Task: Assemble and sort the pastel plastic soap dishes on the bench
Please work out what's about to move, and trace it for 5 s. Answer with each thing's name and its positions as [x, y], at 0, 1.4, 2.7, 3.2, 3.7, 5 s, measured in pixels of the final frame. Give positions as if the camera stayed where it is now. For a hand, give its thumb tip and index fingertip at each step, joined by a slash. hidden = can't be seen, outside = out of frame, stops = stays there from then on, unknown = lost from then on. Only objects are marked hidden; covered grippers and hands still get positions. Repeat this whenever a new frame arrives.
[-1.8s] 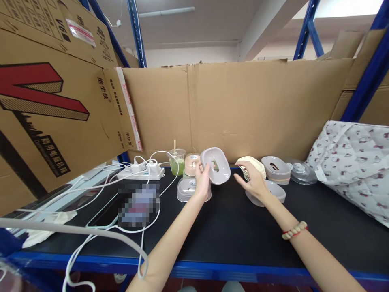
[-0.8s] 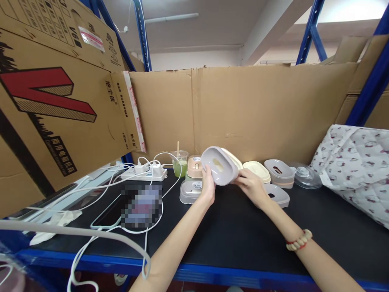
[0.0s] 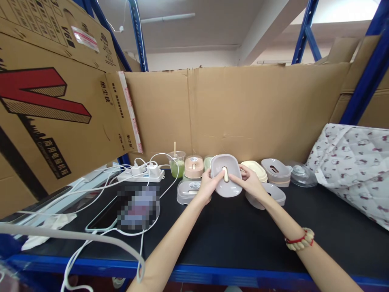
grey soap dish base: [227, 175] [231, 177] [242, 188] [243, 185] [229, 196] [235, 196]
cream soap dish insert: [226, 174] [225, 176] [235, 184] [236, 183] [225, 193] hidden
clear soap dish lid with sticker: [303, 173] [299, 169] [242, 185] [244, 185] [231, 193] [236, 191]
left hand: [225, 170]/[222, 168] [217, 168]/[220, 168] [238, 184]/[230, 175] [242, 188]/[232, 169] [225, 176]/[210, 168] [232, 192]/[234, 186]
right hand: [226, 179]/[229, 168] [294, 168]/[298, 168] [233, 171]/[232, 168] [234, 174]/[236, 163] [229, 181]/[229, 193] [264, 175]/[263, 176]

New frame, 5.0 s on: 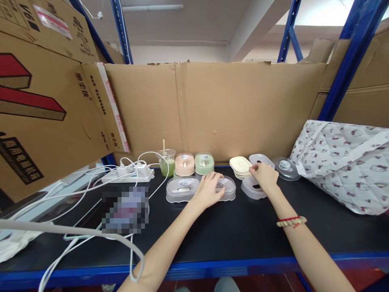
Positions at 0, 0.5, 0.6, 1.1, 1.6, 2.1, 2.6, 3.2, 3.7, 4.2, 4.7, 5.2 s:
grey soap dish base: [261, 161] [260, 163] [260, 163] [261, 163] [264, 163] [268, 156] [207, 162] [209, 163] [200, 160] [214, 169] stops
cream soap dish insert: [240, 164] [240, 164] [240, 164] [240, 164] [240, 164] [240, 164] [240, 164] [240, 162] [217, 165] [213, 168] stops
left hand: [222, 188]/[224, 181] [220, 183]/[223, 178] [219, 181]/[222, 176] [216, 174]/[216, 169] [214, 173]/[215, 169] [214, 173]/[215, 169] [208, 164]/[204, 160] [198, 161]/[206, 159] [194, 160]/[198, 157] [210, 164]/[207, 163] [206, 166]/[207, 166] [203, 165]/[207, 164]
right hand: [252, 169]/[251, 171] [259, 171]/[259, 169] [259, 170]/[259, 168] [257, 169]/[260, 166] [258, 171]/[264, 166] [259, 168]/[265, 164] [218, 177]/[218, 165] [238, 168]/[239, 171] [219, 175]/[218, 162] [228, 162]/[222, 164] [286, 171]/[288, 166] unknown

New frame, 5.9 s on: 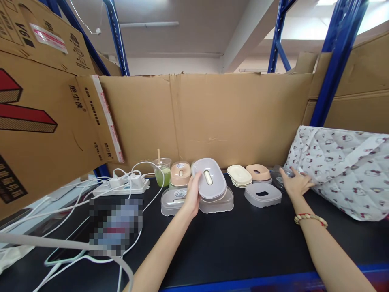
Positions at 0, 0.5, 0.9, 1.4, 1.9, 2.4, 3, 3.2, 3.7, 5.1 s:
grey soap dish base: [208, 178] [208, 178] [210, 177] [210, 179] [219, 184] [218, 186] [211, 183] [212, 183] stops
cream soap dish insert: [208, 177] [207, 178] [209, 176] [212, 178] [217, 181] [215, 182] [208, 181] hidden hidden hidden
clear soap dish lid with sticker: [283, 173] [281, 162] [279, 152] [210, 176] [219, 182] [218, 186] [212, 183] stops
left hand: [200, 171]/[203, 169] [198, 172]/[202, 170] [201, 171]/[201, 168] [206, 173]/[201, 172] [224, 185]/[211, 172] [222, 183]/[212, 172] [215, 178]/[202, 165] [215, 177]/[200, 166] [214, 176]/[199, 167] [205, 167]/[198, 167]

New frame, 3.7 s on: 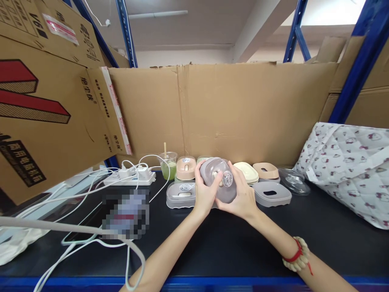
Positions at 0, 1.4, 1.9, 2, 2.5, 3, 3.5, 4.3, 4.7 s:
grey soap dish base: [219, 179] [220, 178] [222, 175] [222, 176] [224, 183] [225, 185] [223, 185] [230, 173] [229, 178]
clear soap dish lid with sticker: [221, 178] [220, 175] [221, 171] [221, 171] [223, 177] [224, 179] [224, 179] [230, 166] [229, 172]
left hand: [220, 171]/[205, 162] [211, 162]/[204, 162] [206, 164]/[206, 165] [209, 167]/[208, 166] [212, 177]/[207, 172] [212, 179]/[217, 172] [218, 200]/[222, 173] [219, 177]/[221, 162] [215, 185]/[224, 168]
right hand: [217, 195]/[228, 161] [229, 175]/[226, 164] [223, 188]/[228, 160] [225, 187]/[229, 161] [227, 191]/[224, 169] [227, 192]/[222, 171] [229, 196]/[225, 170] [235, 175]/[235, 162] [229, 185]/[229, 165]

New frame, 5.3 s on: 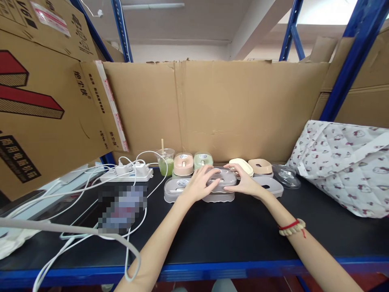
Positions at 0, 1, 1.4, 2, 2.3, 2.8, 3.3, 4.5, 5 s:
pink soap dish base: [260, 165] [260, 165] [258, 165] [262, 154] [226, 146] [201, 161] [206, 163] [213, 165] [210, 169]
cream soap dish insert: [243, 165] [243, 165] [243, 165] [243, 165] [243, 165] [239, 166] [238, 167] [213, 163] [210, 167]
left hand: [218, 180]/[220, 173] [209, 173]/[213, 168] [204, 166]/[208, 166] [204, 163]/[205, 163] [211, 159]/[206, 156] [189, 158]/[196, 154] [194, 158]/[200, 154] [211, 160]/[206, 158] [197, 158]/[199, 157]
right hand: [223, 188]/[223, 169] [228, 184]/[228, 160] [258, 172]/[255, 168] [259, 162]/[255, 163] [233, 165]/[231, 164] [241, 175]/[239, 169] [239, 177]/[242, 176] [225, 173]/[222, 162] [271, 166]/[273, 160]

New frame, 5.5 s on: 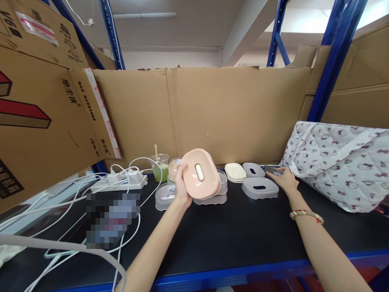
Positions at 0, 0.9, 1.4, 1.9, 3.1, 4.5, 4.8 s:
pink soap dish base: [201, 174] [211, 172] [211, 172] [210, 172] [209, 173] [221, 172] [222, 171]
cream soap dish insert: [199, 172] [210, 171] [210, 170] [207, 170] [207, 171] [215, 168] [216, 168]
clear soap dish lid with sticker: [275, 170] [213, 170] [213, 170] [212, 169] [211, 170] [223, 172] [224, 173]
left hand: [187, 163]/[190, 161] [202, 165]/[196, 164] [200, 166]/[197, 165] unknown
right hand: [267, 172]/[274, 171] [218, 183]/[223, 172] [215, 186]/[221, 175] [216, 184]/[219, 169] [214, 187]/[217, 166] [233, 166]/[227, 159] [232, 168]/[227, 157]

